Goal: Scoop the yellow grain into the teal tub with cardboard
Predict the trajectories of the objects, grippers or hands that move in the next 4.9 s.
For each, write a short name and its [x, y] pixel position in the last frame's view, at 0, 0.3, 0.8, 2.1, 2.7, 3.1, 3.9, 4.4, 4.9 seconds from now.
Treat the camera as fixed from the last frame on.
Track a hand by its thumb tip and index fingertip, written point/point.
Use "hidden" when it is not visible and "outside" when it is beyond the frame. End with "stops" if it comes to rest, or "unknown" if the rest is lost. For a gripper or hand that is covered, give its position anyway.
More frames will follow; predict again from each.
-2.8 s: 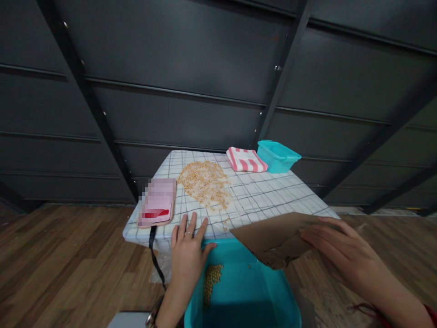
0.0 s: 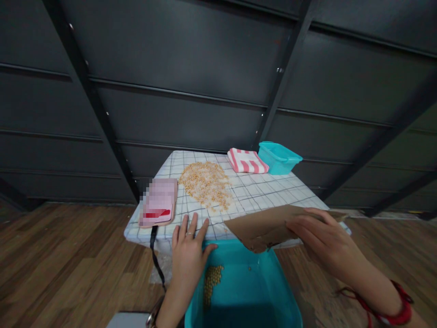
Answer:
brown cardboard sheet: [273, 226] [276, 233] [275, 229] [273, 231] [277, 224] [276, 213] [273, 204] [254, 186] [261, 192]
right hand: [300, 230]/[285, 229] [305, 238]/[287, 236] [304, 234]/[286, 232] [304, 237]/[286, 234] [303, 229]/[287, 227] [300, 218]/[281, 218] [299, 208]/[281, 209] [273, 181]/[261, 183] [282, 192]/[265, 194]

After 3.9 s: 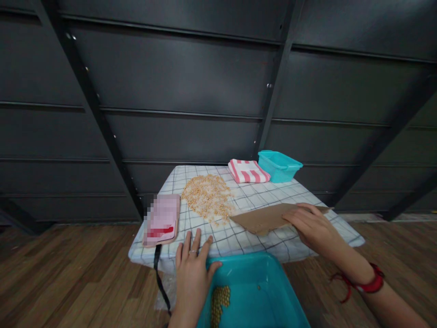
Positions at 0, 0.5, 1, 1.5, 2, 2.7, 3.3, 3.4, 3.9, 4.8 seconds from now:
brown cardboard sheet: [273, 217] [253, 199] [260, 205] [259, 207] [263, 214] [272, 221] [274, 220] [275, 220] [277, 222] [280, 224]
right hand: [299, 220]/[282, 221] [272, 193]/[260, 195] [280, 205]/[265, 207] [277, 205]/[264, 209] [287, 211]/[273, 217] [298, 227]/[274, 226] [300, 226]/[278, 225] [300, 224]/[279, 224] [301, 222]/[283, 225] [305, 220]/[286, 225]

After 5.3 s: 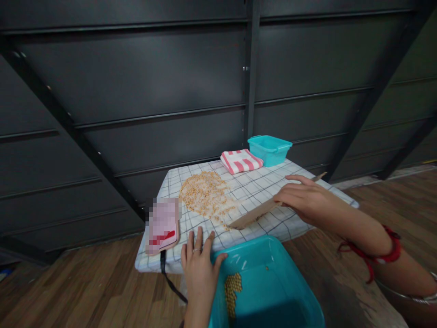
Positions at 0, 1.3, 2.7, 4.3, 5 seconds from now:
brown cardboard sheet: [269, 206] [271, 208] [275, 210] [278, 205] [278, 218]
right hand: [291, 199]/[275, 206] [295, 200]/[278, 207] [299, 201]/[284, 211] [302, 198]/[288, 207] [305, 209]/[295, 224]

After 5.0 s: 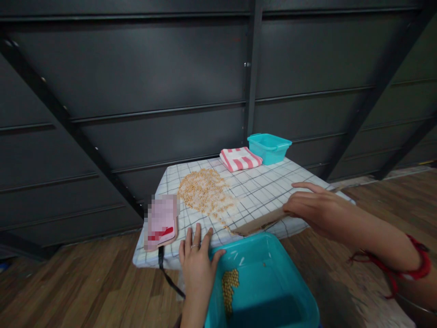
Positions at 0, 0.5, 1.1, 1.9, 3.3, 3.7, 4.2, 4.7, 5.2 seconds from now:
brown cardboard sheet: [277, 216] [274, 213] [271, 209] [265, 215] [274, 215] [271, 211] [274, 225] [270, 203] [258, 194]

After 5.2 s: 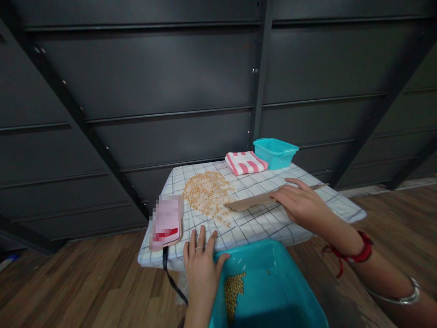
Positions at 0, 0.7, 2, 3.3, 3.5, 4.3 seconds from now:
brown cardboard sheet: [266, 199] [263, 201] [267, 205] [264, 217] [264, 219] [265, 221]
right hand: [285, 197]/[272, 201] [279, 198]/[267, 203] [282, 201]/[271, 206] [284, 212]/[275, 223] [286, 213]/[275, 223] [283, 215]/[275, 227]

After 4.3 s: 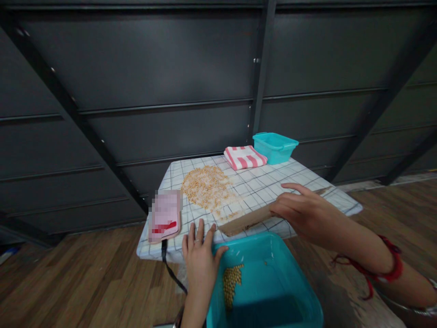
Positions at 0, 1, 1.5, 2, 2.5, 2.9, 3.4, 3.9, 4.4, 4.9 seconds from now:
brown cardboard sheet: [264, 213] [268, 220] [274, 222] [273, 216] [273, 203] [271, 209] [270, 209] [270, 207] [267, 213] [268, 217]
right hand: [283, 208]/[275, 219] [288, 211]/[284, 225] [298, 213]/[293, 227] [297, 210]/[289, 223] [295, 200]/[281, 207] [294, 203]/[283, 213] [293, 203]/[281, 214] [292, 203]/[279, 213] [290, 206]/[279, 218] [291, 208]/[282, 222]

